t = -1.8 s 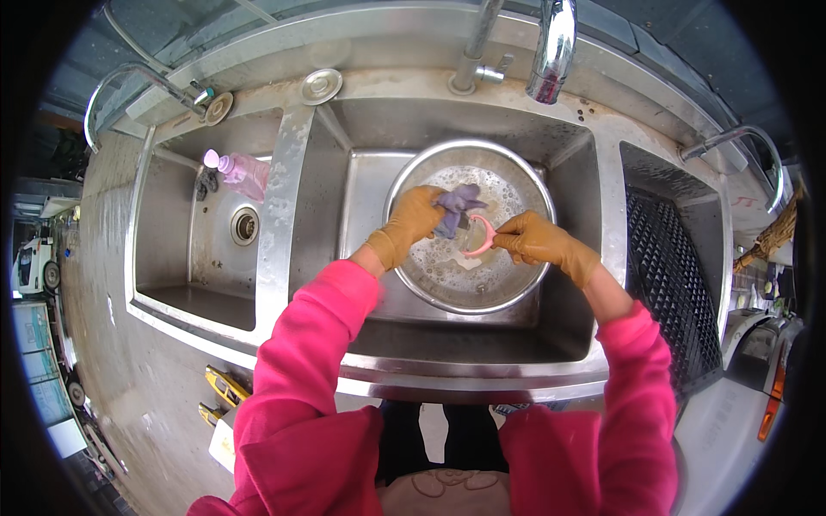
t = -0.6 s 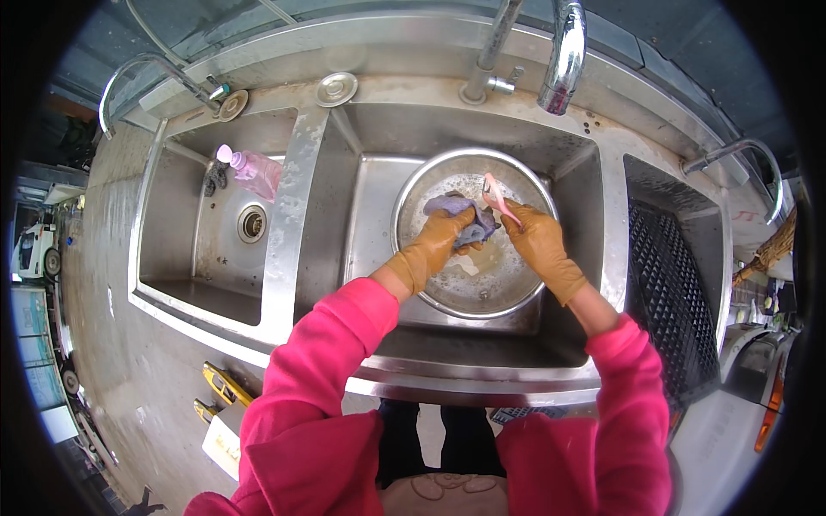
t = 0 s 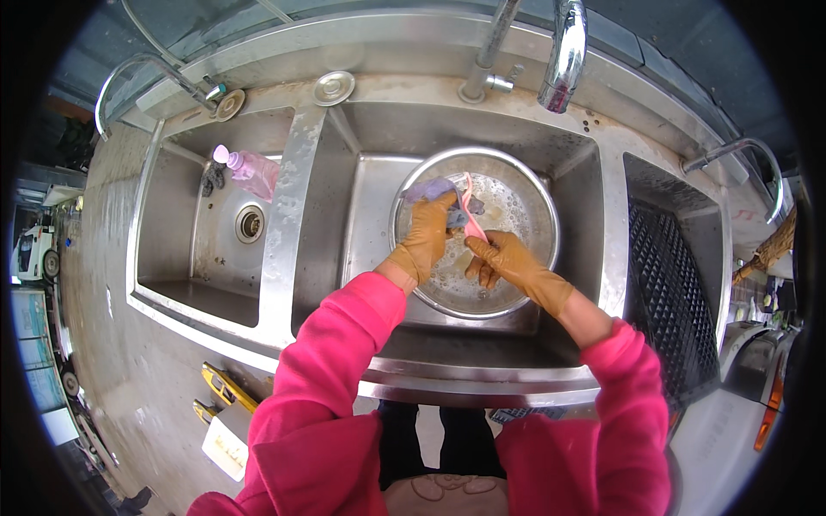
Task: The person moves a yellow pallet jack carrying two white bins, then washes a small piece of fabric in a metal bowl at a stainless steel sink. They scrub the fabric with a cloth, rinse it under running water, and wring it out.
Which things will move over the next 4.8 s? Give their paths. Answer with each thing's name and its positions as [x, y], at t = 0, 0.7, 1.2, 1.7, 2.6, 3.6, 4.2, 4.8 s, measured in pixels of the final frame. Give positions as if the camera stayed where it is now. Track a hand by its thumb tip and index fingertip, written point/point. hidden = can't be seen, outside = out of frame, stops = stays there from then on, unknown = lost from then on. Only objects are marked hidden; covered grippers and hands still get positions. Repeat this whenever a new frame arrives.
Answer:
purple cleaning cloth: [447, 201] [463, 207] [465, 206] [472, 214] [476, 224] [459, 196] [464, 190] [446, 188]
pink vegetable peeler: [471, 219] [484, 205] [486, 202] [488, 219] [498, 245] [499, 194] [492, 202] [497, 219]
left hand: [452, 188]/[458, 194] [473, 196]/[477, 209] [476, 193]/[479, 208] [481, 195]/[480, 213] [475, 193]/[454, 217] [445, 174]/[450, 183] [474, 191]/[474, 192] [457, 211]/[453, 199]
right hand: [468, 242]/[466, 246] [491, 233]/[491, 234] [491, 230]/[491, 231] [489, 236]/[491, 244] [491, 245]/[496, 264] [511, 214]/[501, 240] [501, 234]/[501, 244] [514, 232]/[520, 242]

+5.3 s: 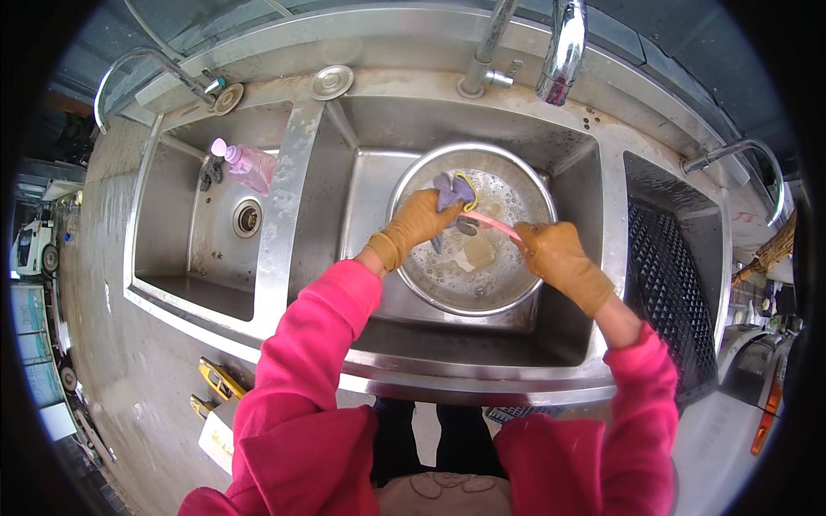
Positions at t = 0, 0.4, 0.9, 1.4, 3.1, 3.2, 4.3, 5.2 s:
purple cleaning cloth: [453, 195] [445, 194] [479, 216] [467, 214] [456, 217] [455, 217] [416, 207] [449, 217]
pink vegetable peeler: [488, 221] [480, 213] [489, 184] [484, 222] [476, 195] [471, 197] [451, 236] [479, 214]
left hand: [463, 209]/[454, 210] [460, 204]/[445, 210] [478, 189]/[495, 207] [483, 210]/[486, 213] [478, 203]/[483, 213] [478, 202]/[482, 211] [430, 212]/[424, 221] [443, 214]/[437, 210]
right hand: [519, 241]/[525, 240] [512, 233]/[517, 229] [500, 208]/[499, 226] [507, 208]/[508, 228] [479, 201]/[477, 195] [475, 205]/[474, 196] [479, 238]/[480, 233] [487, 221]/[497, 208]

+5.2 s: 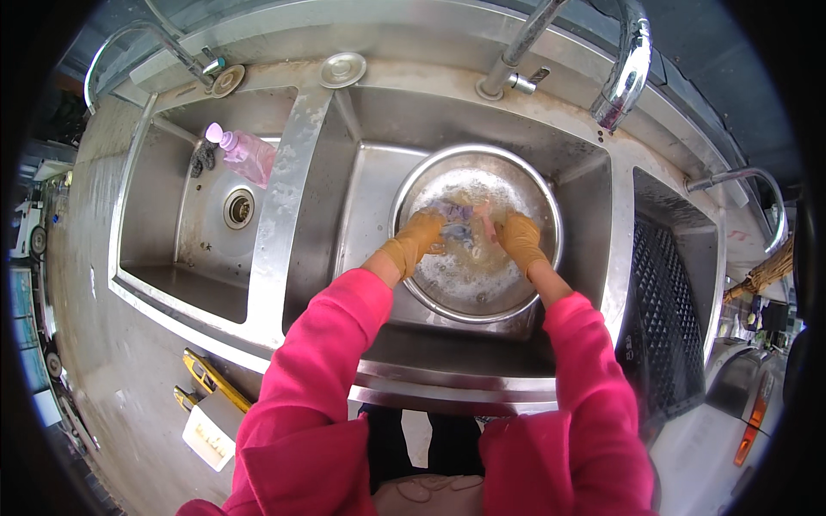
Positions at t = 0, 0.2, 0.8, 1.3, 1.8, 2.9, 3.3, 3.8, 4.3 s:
purple cleaning cloth: [453, 219] [441, 222] [444, 228] [445, 238] [439, 262] [524, 172] [480, 264] [489, 226] [584, 245]
pink vegetable peeler: [485, 219] [489, 219] [506, 218] stops
left hand: [447, 216]/[440, 211] [430, 200]/[427, 206] [431, 201]/[434, 213] [443, 214]/[453, 220] [437, 206]/[429, 211] [403, 245]/[400, 248] [403, 241]/[400, 245] [411, 242]/[409, 244] [412, 250]/[412, 248]
right hand: [489, 225]/[499, 212] [454, 226]/[457, 201] [447, 232]/[438, 220] [443, 225]/[450, 219] [456, 270]/[442, 248] [523, 186]/[514, 167] [485, 266]/[480, 259] [501, 226]/[488, 217] [581, 277]/[582, 270]

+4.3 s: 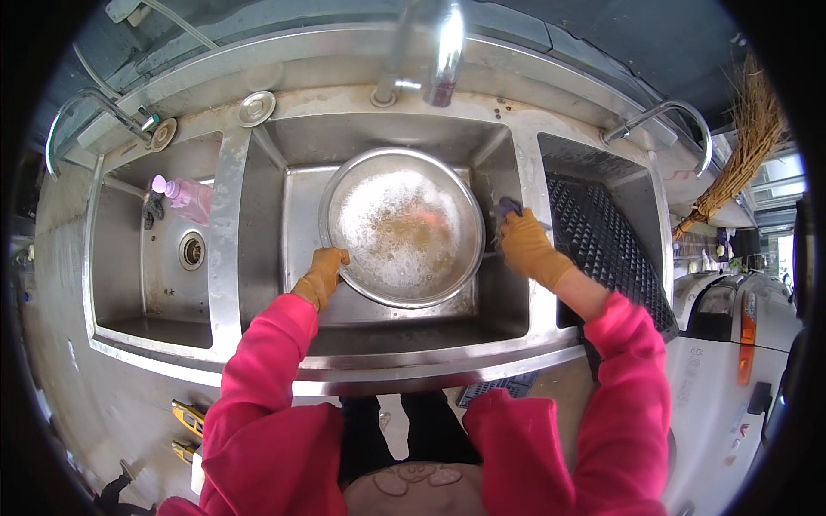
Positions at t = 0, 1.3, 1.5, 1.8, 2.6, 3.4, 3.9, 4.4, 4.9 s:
purple cleaning cloth: [506, 215] [412, 127] [283, 135] [273, 174] [319, 184] [461, 235] [344, 312] [349, 320] [311, 310]
large stainless steel bowl: [403, 228] [212, 315] [192, 343] [182, 363] [196, 339] [197, 339] [199, 349] [191, 355] [179, 318]
left hand: [347, 256]/[347, 254] [195, 438]/[179, 428] [204, 460]/[183, 454] [209, 471]/[187, 467] [204, 456]/[187, 447] [195, 458]/[179, 446] [204, 453]/[189, 446] [182, 442]/[174, 437] [143, 368]/[146, 364]
right hand: [509, 245]/[510, 239] [397, 141]/[401, 130] [293, 143]/[301, 130] [262, 186]/[264, 175] [307, 223]/[299, 201] [447, 250]/[455, 224] [349, 323]/[346, 316] [341, 322]/[339, 317] [256, 252]/[248, 252]

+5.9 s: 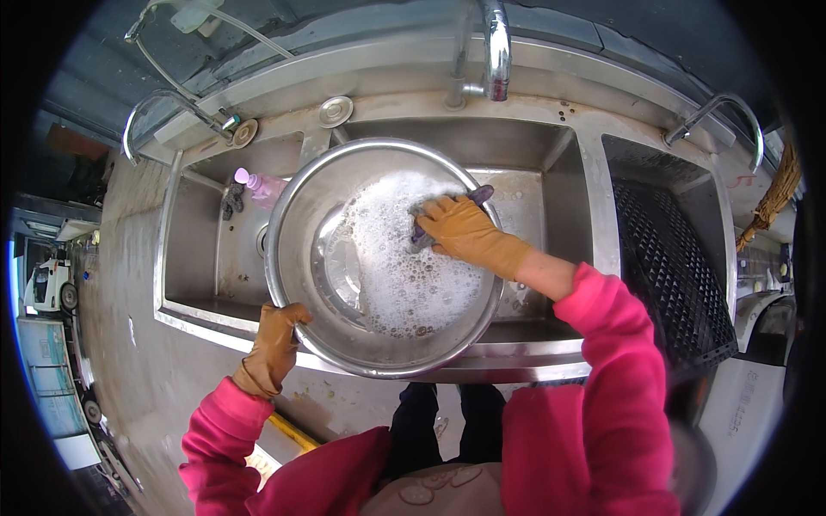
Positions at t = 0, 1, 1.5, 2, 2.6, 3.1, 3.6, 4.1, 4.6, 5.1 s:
purple cleaning cloth: [445, 217] [489, 206] [501, 203] [455, 284] [479, 267] [531, 266] [532, 262] [545, 234] [525, 250] [492, 235]
pink vegetable peeler: hidden hidden [494, 203] [453, 283] [470, 257] [541, 252] [542, 237] [554, 213] [530, 240] [485, 224]
large stainless steel bowl: [385, 257] [373, 226] [337, 242] [297, 268] [310, 250] [360, 239] [367, 247] [377, 216] [410, 200] [415, 222]
left hand: [304, 317]/[303, 315] [291, 250]/[293, 241] [251, 290]/[244, 278] [220, 343]/[211, 333] [230, 284]/[232, 277] [283, 214]/[283, 203] [279, 268]/[282, 261] [303, 236]/[302, 215] [344, 238]/[355, 188] [344, 232]/[339, 228]
right hand: [436, 238]/[428, 215] [444, 218]/[431, 224] [499, 213]/[504, 212] [460, 294]/[464, 293] [484, 271]/[486, 262] [535, 262]/[541, 254] [540, 248]/[542, 246] [551, 224]/[551, 221] [536, 255]/[539, 249] [499, 240]/[501, 232]

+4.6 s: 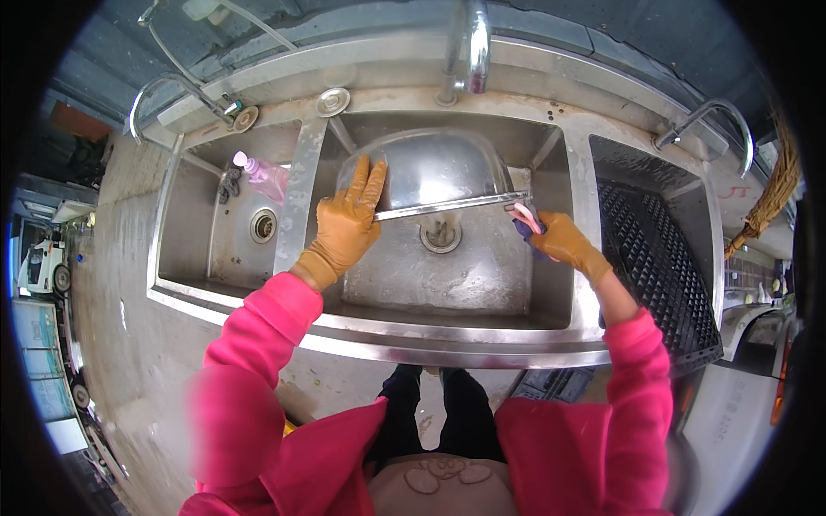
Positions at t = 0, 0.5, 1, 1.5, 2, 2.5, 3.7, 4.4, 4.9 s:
purple cleaning cloth: [525, 227] [497, 212] [471, 240] [454, 242] stops
pink vegetable peeler: [529, 219] [490, 202] [456, 236] [444, 240] [437, 242] [437, 242] hidden hidden hidden
large stainless steel bowl: [426, 177] [422, 202] [457, 223] [456, 228] [448, 228] [441, 227] stops
metal faucet lever: [481, 79] [481, 79] [481, 79] [481, 79] [471, 81] [469, 100] stops
left hand: [362, 209]/[377, 163] [356, 208]/[350, 205] [401, 228]/[396, 225] [397, 242]/[389, 237] [386, 227]/[378, 226] [418, 157]/[427, 164] [481, 171]/[487, 172] [465, 159]/[474, 158] [449, 157]/[472, 160]
right hand: [534, 236]/[536, 231] [501, 220]/[502, 214] [471, 242]/[469, 236] [460, 246]/[464, 233] [478, 94]/[471, 65] [456, 144]/[462, 113] [448, 158]/[443, 177] [462, 156]/[446, 163] [449, 147]/[444, 151]

